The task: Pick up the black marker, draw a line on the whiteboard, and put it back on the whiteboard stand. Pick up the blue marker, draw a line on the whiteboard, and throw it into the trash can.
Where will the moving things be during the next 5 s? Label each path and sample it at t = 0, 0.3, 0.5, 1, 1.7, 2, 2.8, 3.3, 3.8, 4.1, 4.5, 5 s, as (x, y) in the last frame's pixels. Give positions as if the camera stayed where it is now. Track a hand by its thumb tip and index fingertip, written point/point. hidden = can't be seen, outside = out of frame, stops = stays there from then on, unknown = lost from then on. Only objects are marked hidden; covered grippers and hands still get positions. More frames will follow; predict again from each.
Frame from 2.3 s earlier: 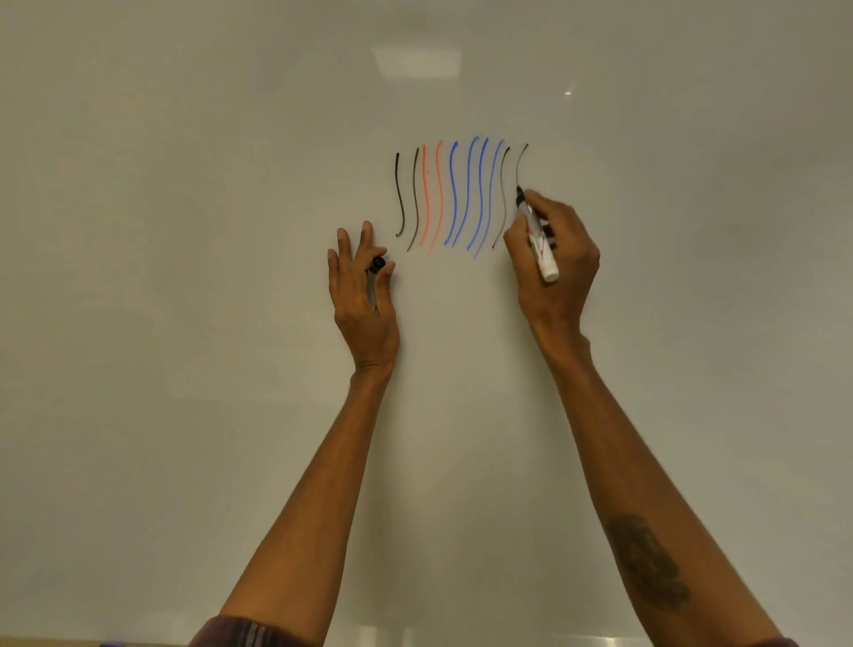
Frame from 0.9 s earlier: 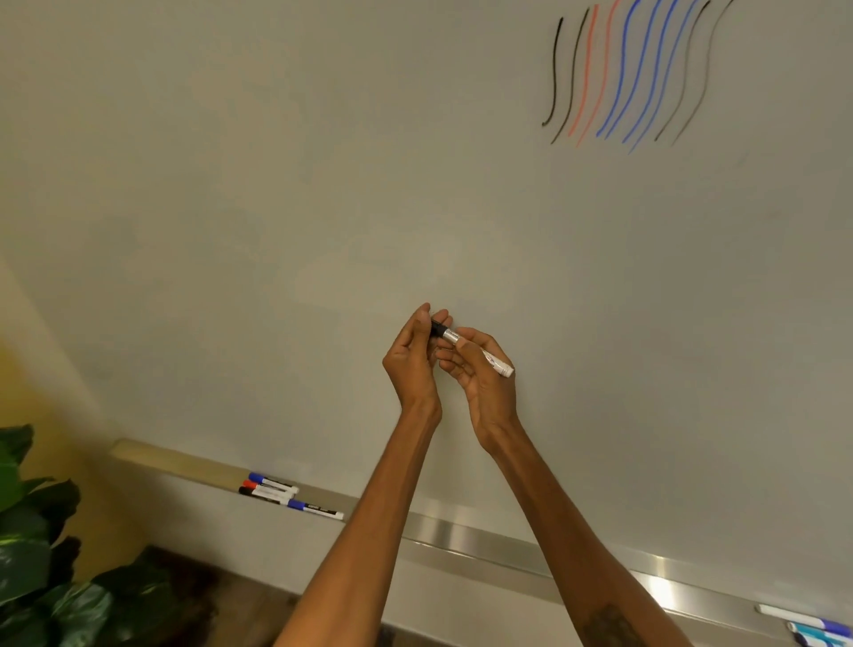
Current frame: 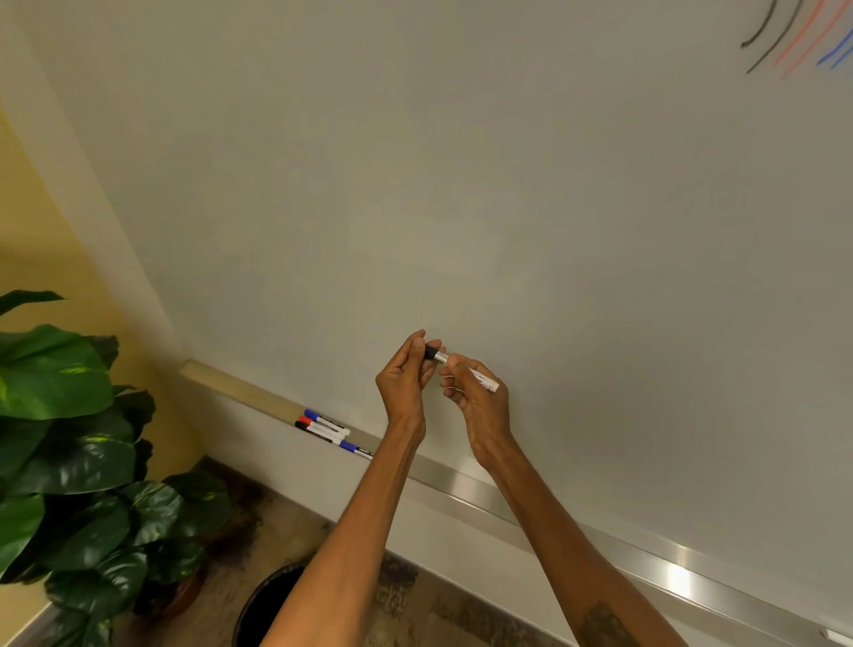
black marker with white barrel: (461, 368) (400, 404) (381, 426) (372, 441) (366, 444) stops
blue marker with plain white barrel: outside outside outside outside outside outside outside outside outside outside outside (822, 590)
left hand: (415, 345)/(418, 337) (364, 382)/(363, 378) (348, 403)/(349, 401) (342, 441)/(341, 439) (349, 466)/(350, 468) (378, 460)/(378, 459) (601, 526)/(600, 524) (778, 602)/(787, 603) outside/(827, 628) outside/(834, 631) outside (811, 565)/(808, 562)
right hand: (451, 366)/(448, 360) (408, 412)/(407, 402) (391, 433)/(388, 423) (392, 450)/(391, 442) (383, 454)/(380, 443) (402, 458)/(401, 446) (653, 532)/(650, 524) outside outside outside outside (827, 590)/(834, 574)

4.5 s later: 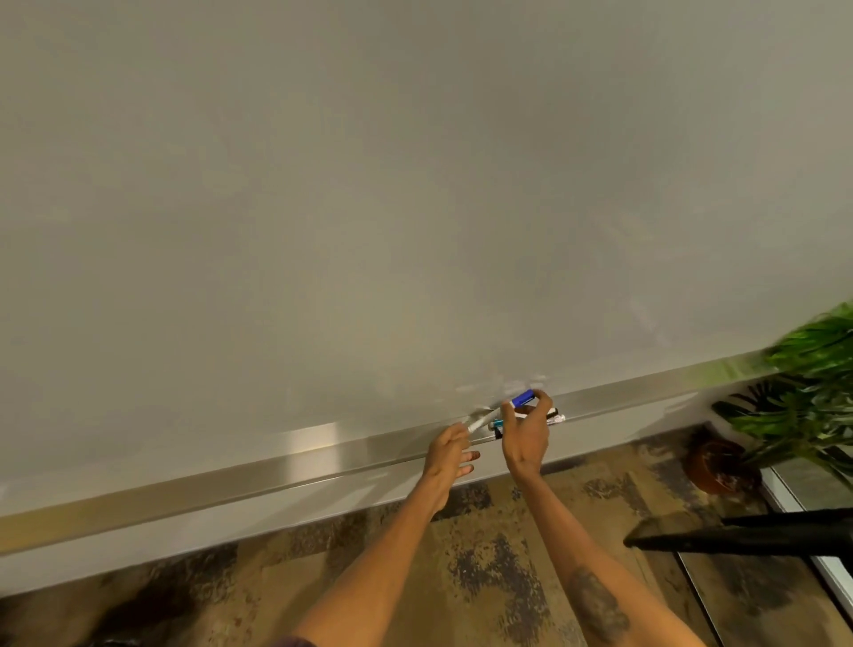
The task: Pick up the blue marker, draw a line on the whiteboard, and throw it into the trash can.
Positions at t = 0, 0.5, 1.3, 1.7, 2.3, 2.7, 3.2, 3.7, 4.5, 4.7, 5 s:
blue marker with plain white barrel: (501, 411) (393, 425) (90, 429) outside outside outside hidden hidden outside outside outside
left hand: (468, 435)/(471, 427) (368, 415)/(377, 408) (46, 418)/(63, 401) outside unknown
right hand: (506, 404)/(528, 392) (381, 432)/(394, 407) (46, 438)/(54, 403) outside unknown

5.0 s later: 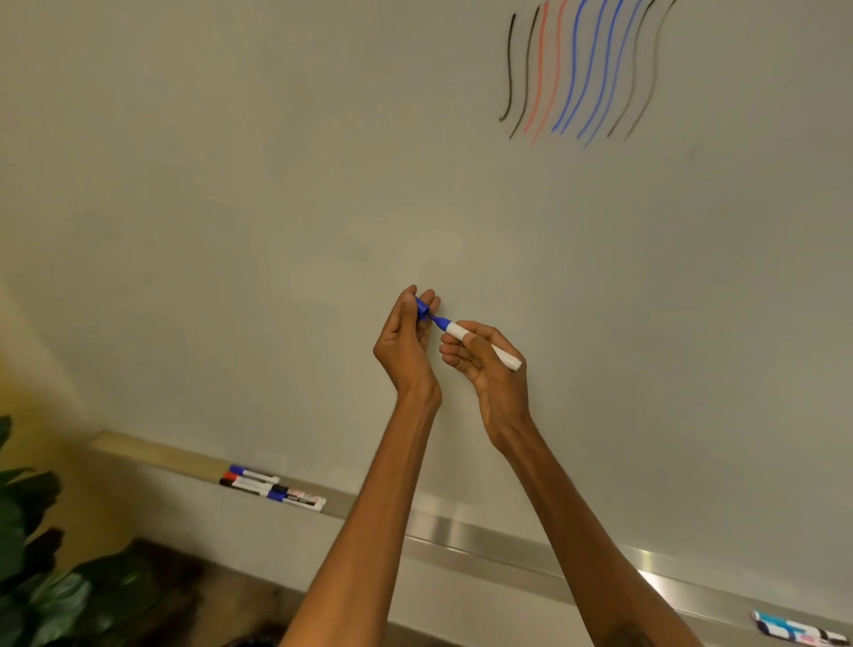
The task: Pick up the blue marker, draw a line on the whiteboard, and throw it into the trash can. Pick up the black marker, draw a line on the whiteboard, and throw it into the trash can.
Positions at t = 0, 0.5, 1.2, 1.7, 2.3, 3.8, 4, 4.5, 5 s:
blue marker with plain white barrel: (477, 343) (410, 372) (299, 463) (231, 602) outside hidden hidden hidden hidden
left hand: (412, 304)/(416, 294) (362, 352)/(369, 342) (255, 455)/(260, 446) (198, 591)/(208, 583) outside (641, 585)/(639, 584) (702, 599)/(695, 599) (763, 626)/(749, 609) (782, 628)/(801, 629)
right hand: (466, 336)/(457, 327) (401, 376)/(401, 367) (292, 464)/(288, 462) (234, 620)/(230, 612) outside/(233, 634) (684, 602)/(681, 587) (760, 626)/(760, 610) outside outside

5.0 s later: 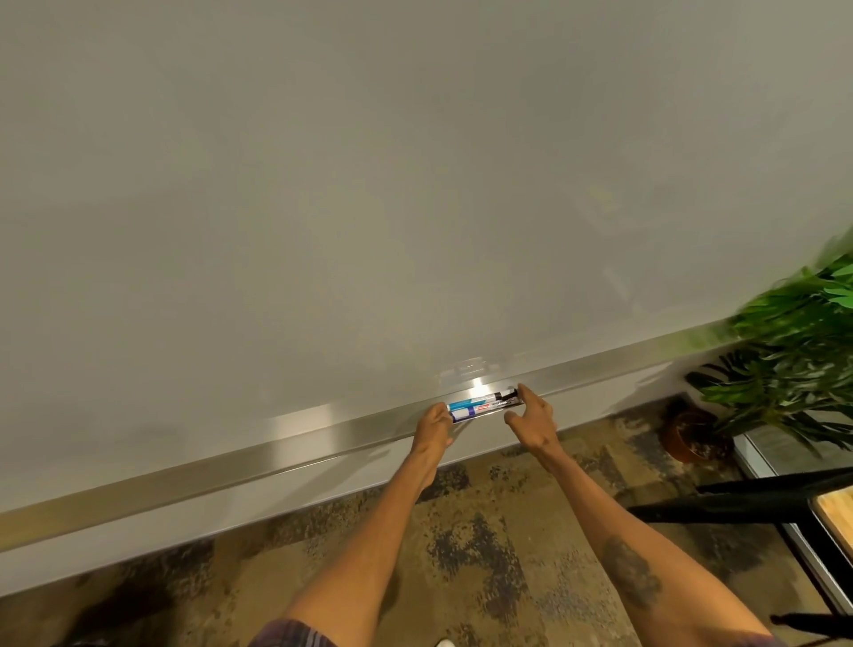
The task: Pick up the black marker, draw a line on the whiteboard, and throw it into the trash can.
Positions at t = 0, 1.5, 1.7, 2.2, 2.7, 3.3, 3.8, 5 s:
black marker with teal barrel: (482, 399) (134, 441) (35, 439) outside outside hidden hidden hidden
left hand: (451, 420)/(460, 417) (102, 423)/(123, 409) (1, 422)/(36, 404) outside unknown
right hand: (507, 415)/(516, 389) (107, 451)/(105, 430) (26, 444)/(16, 452) outside unknown

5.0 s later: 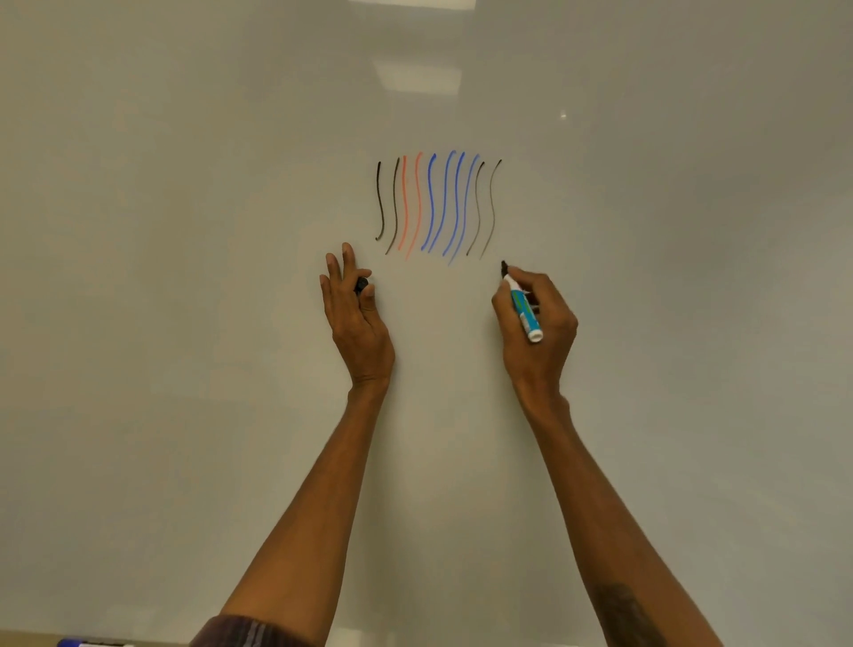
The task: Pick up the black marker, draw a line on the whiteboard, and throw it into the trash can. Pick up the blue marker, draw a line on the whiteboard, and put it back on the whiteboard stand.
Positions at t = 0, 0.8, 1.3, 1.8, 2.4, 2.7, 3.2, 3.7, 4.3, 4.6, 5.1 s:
black marker with teal barrel: (522, 304) (365, 471) (279, 525) (175, 635) outside outside outside outside hidden hidden hidden
left hand: (362, 284)/(359, 267) (290, 431)/(300, 413) (234, 496)/(250, 478) (141, 604)/(157, 583) outside outside outside outside outside outside outside
right hand: (508, 286)/(512, 275) (357, 452)/(349, 442) (281, 513)/(285, 501) (186, 617)/(191, 603) outside outside outside outside outside outside outside

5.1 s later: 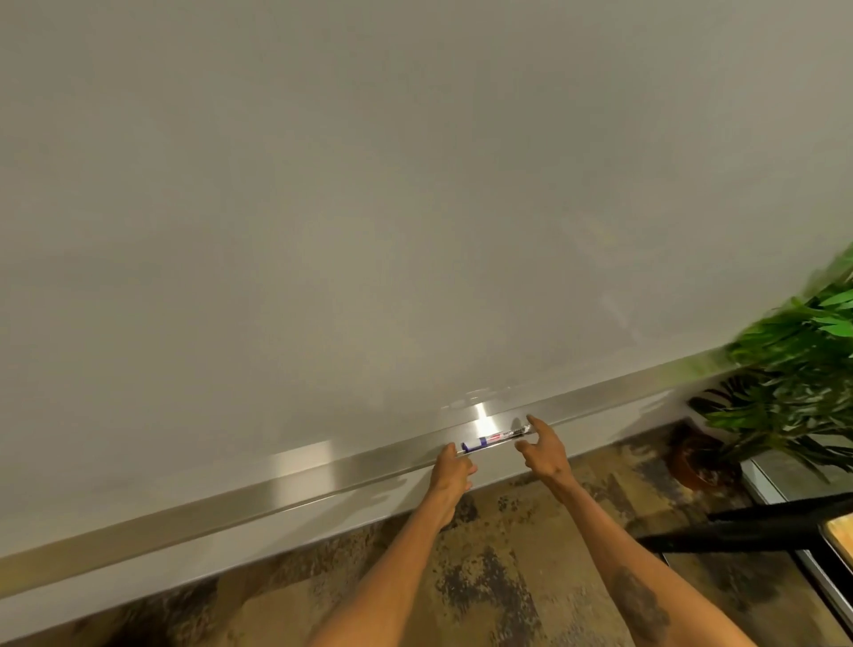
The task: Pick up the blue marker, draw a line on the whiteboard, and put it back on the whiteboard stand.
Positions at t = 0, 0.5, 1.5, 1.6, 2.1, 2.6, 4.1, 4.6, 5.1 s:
blue marker with red-printed label: (494, 439) (464, 440) (138, 468) (101, 465) outside outside hidden outside outside
left hand: (470, 464)/(461, 449) (435, 457)/(433, 446) (57, 482)/(75, 472) outside/(11, 468) outside unknown
right hand: (518, 444)/(528, 421) (488, 436)/(495, 430) (77, 501)/(79, 467) (18, 498)/(21, 461) outside unknown

